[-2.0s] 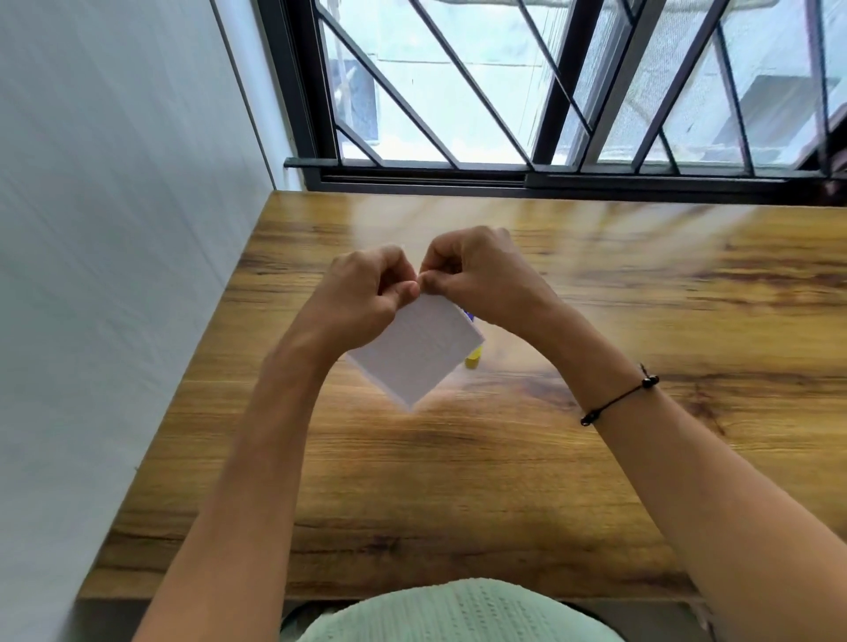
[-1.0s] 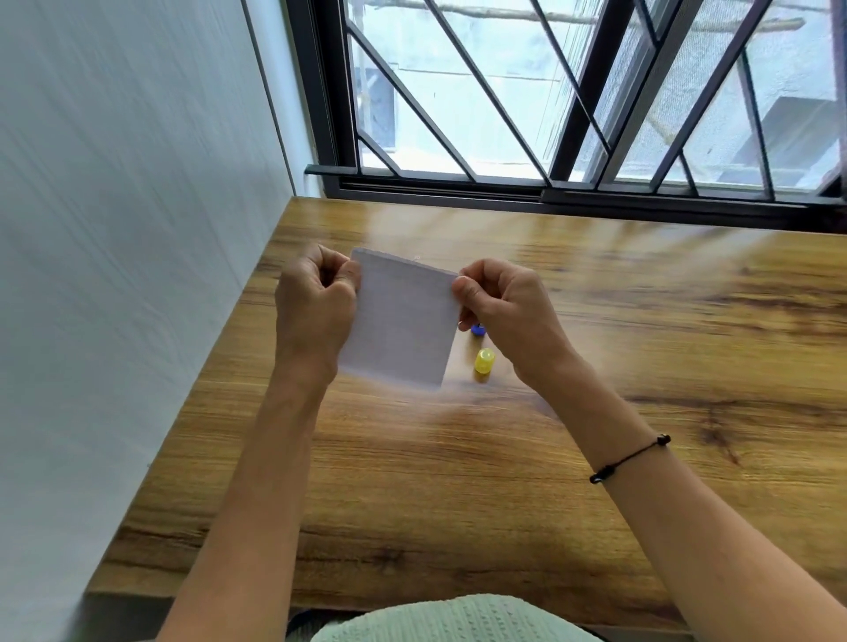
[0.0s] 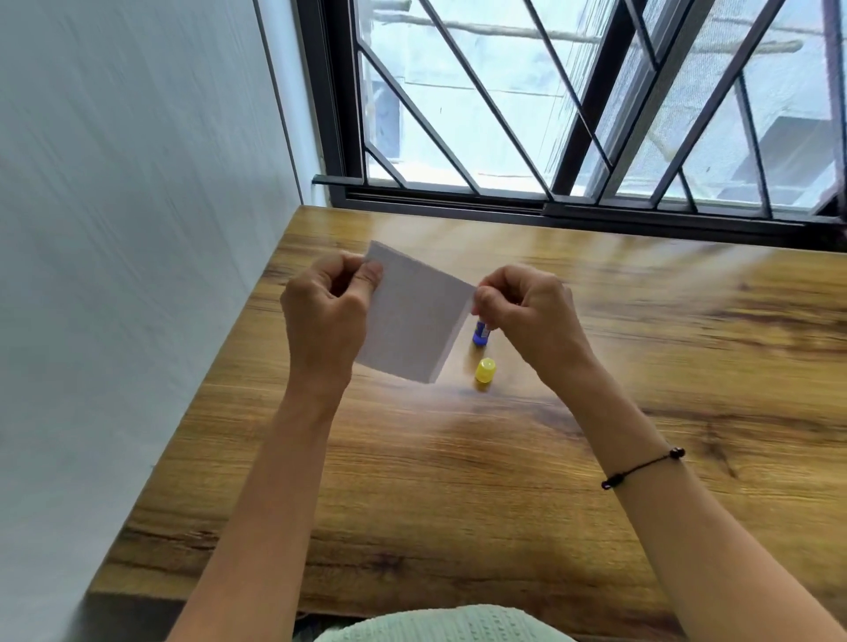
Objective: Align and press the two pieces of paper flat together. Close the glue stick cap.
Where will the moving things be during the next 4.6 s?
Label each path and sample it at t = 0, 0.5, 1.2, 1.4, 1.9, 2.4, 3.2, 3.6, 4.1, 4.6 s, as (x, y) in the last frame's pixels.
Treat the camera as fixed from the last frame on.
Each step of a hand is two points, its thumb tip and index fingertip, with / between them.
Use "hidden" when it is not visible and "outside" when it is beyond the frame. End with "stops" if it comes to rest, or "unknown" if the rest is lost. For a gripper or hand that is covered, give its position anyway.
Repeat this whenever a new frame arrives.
white square paper sheets (stacked together): (410, 314) (429, 342) (402, 328) (412, 322) (421, 354) (412, 350) (404, 410) (402, 408) (417, 412) (417, 412)
left hand: (376, 252)/(379, 271) (380, 253)/(370, 245) (358, 261)/(365, 274) (358, 265)/(363, 270) (415, 298)/(417, 302) (373, 292)/(377, 309) (373, 402)/(377, 375) (376, 444)/(382, 394) (378, 427)/(384, 371) (481, 340)/(465, 306)
right hand: (480, 287)/(473, 300) (451, 281)/(459, 311) (444, 308)/(451, 324) (456, 285)/(462, 303) (424, 299)/(426, 307) (461, 314)/(461, 324) (416, 396)/(406, 370) (394, 418)/(407, 365) (414, 441)/(446, 379) (507, 374)/(510, 353)

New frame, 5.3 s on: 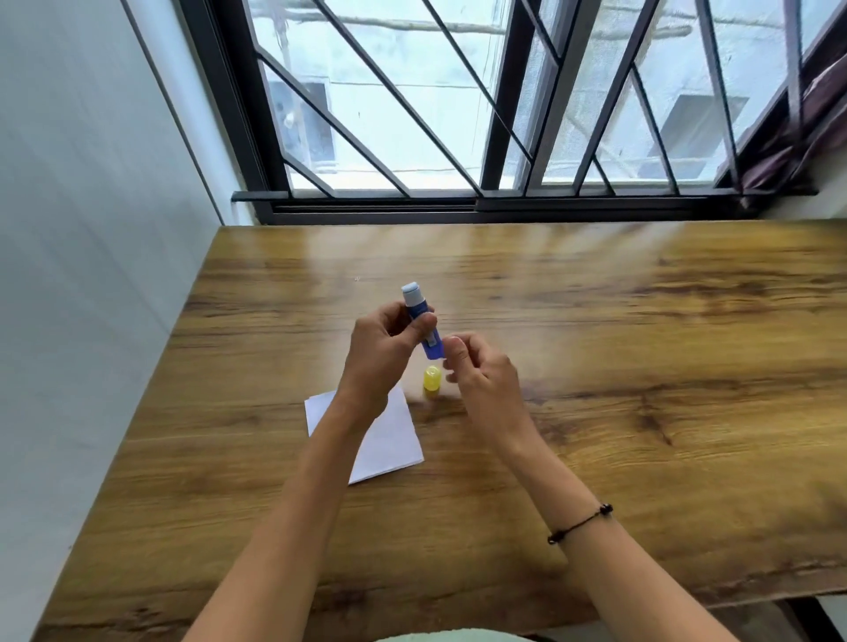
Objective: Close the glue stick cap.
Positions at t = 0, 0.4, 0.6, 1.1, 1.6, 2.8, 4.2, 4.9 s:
blue glue stick: (422, 320) (390, 319) (390, 313) (385, 316) (379, 309) (381, 310) (375, 306) (371, 305)
left hand: (432, 316)/(433, 308) (398, 312)/(402, 310) (400, 307)/(402, 303) (395, 309)/(393, 305) (391, 301)/(389, 297) (390, 296)/(387, 293) (385, 294)/(381, 288) (383, 295)/(379, 288)
right hand: (445, 336)/(436, 343) (415, 332)/(382, 363) (408, 327)/(380, 346) (411, 326)/(377, 359) (410, 322)/(367, 356) (399, 320)/(368, 338) (401, 318)/(363, 344) (387, 324)/(363, 335)

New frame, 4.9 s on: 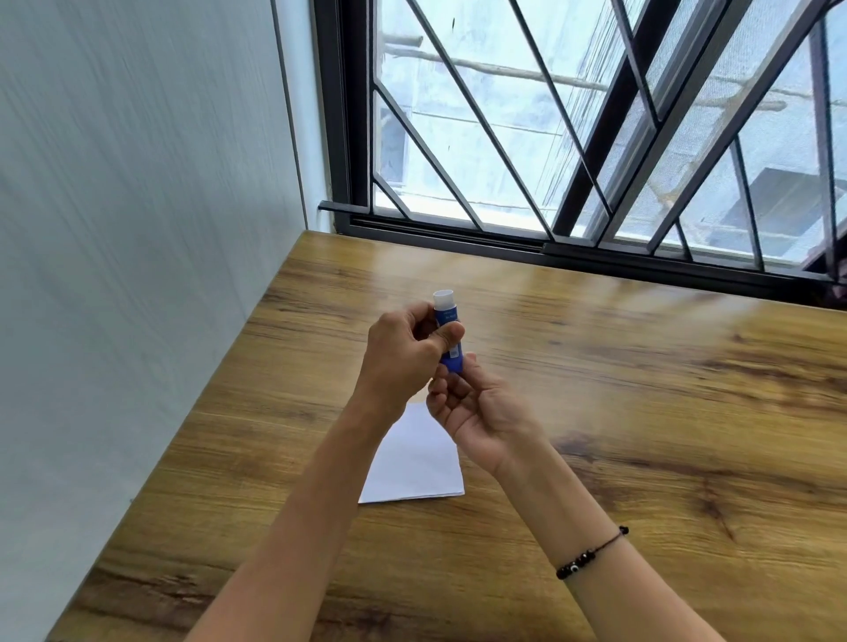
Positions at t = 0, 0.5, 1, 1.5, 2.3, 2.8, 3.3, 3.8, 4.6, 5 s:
right hand: (455, 351)/(433, 357) (458, 349)/(437, 355) (461, 347)/(433, 353) (460, 355)/(437, 362) (464, 352)/(442, 356) (473, 353)/(441, 365) (468, 356)/(437, 364) (465, 361)/(442, 370) (476, 357)/(432, 375) (470, 357)/(434, 369)

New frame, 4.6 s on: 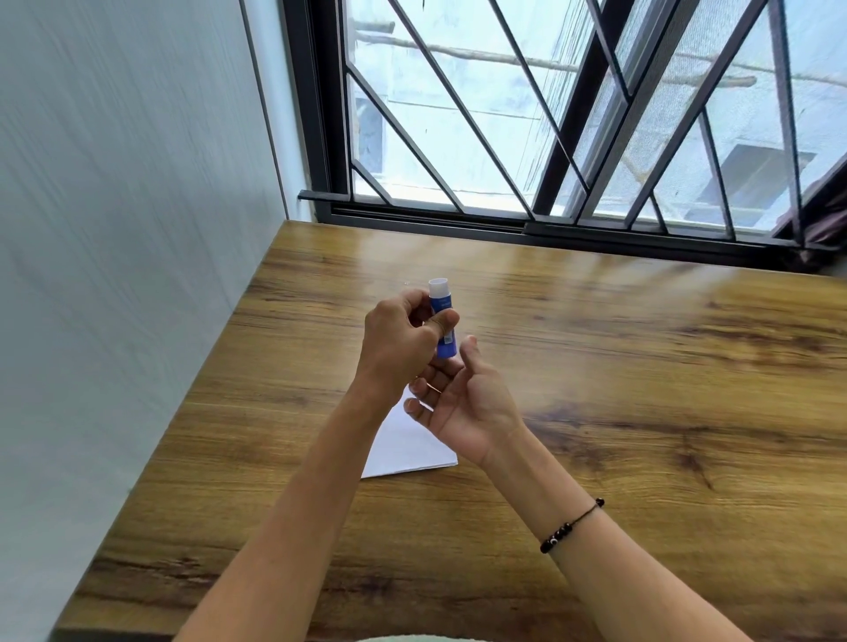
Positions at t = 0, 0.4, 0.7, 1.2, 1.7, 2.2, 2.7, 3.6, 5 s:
blue glue stick: (442, 318) (441, 316) (443, 318) (444, 320) (442, 317) (442, 316) (441, 315) (410, 327) (430, 339)
yellow glue stick cap: hidden hidden hidden hidden hidden hidden hidden (471, 387) (463, 330)
left hand: (454, 311)/(448, 305) (452, 309)/(447, 302) (451, 311)/(448, 306) (453, 312)/(450, 305) (452, 308)/(447, 305) (452, 308)/(447, 300) (451, 305)/(442, 295) (426, 336)/(428, 330) (452, 349)/(456, 343)
right hand: (462, 332)/(420, 350) (456, 331)/(422, 344) (454, 331)/(428, 348) (465, 331)/(424, 348) (462, 327)/(431, 347) (451, 331)/(429, 340) (453, 327)/(426, 338) (478, 372)/(471, 356) (466, 334)/(462, 314)

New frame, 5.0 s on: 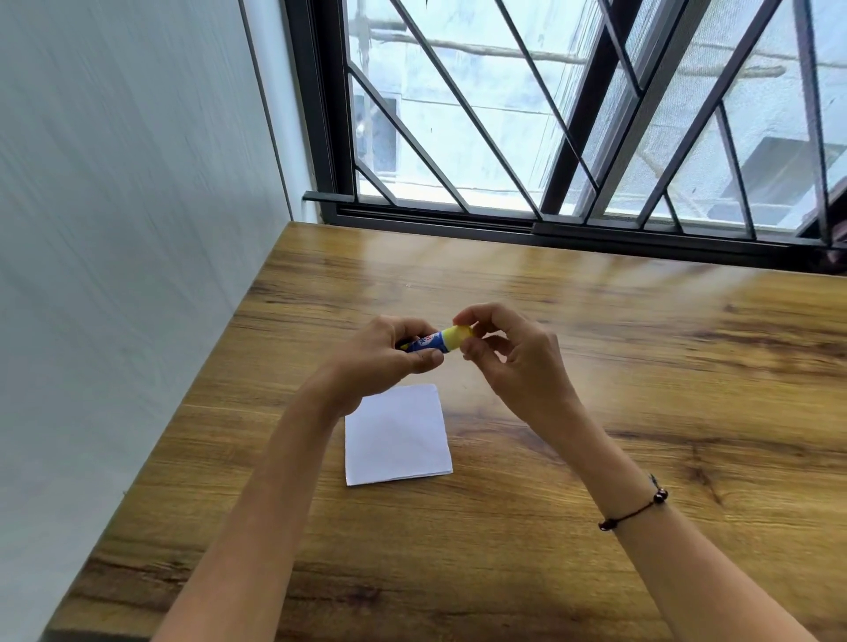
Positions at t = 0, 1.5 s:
blue glue stick: (423, 344) (461, 363)
left hand: (447, 355)/(450, 349) (479, 366)/(471, 367)

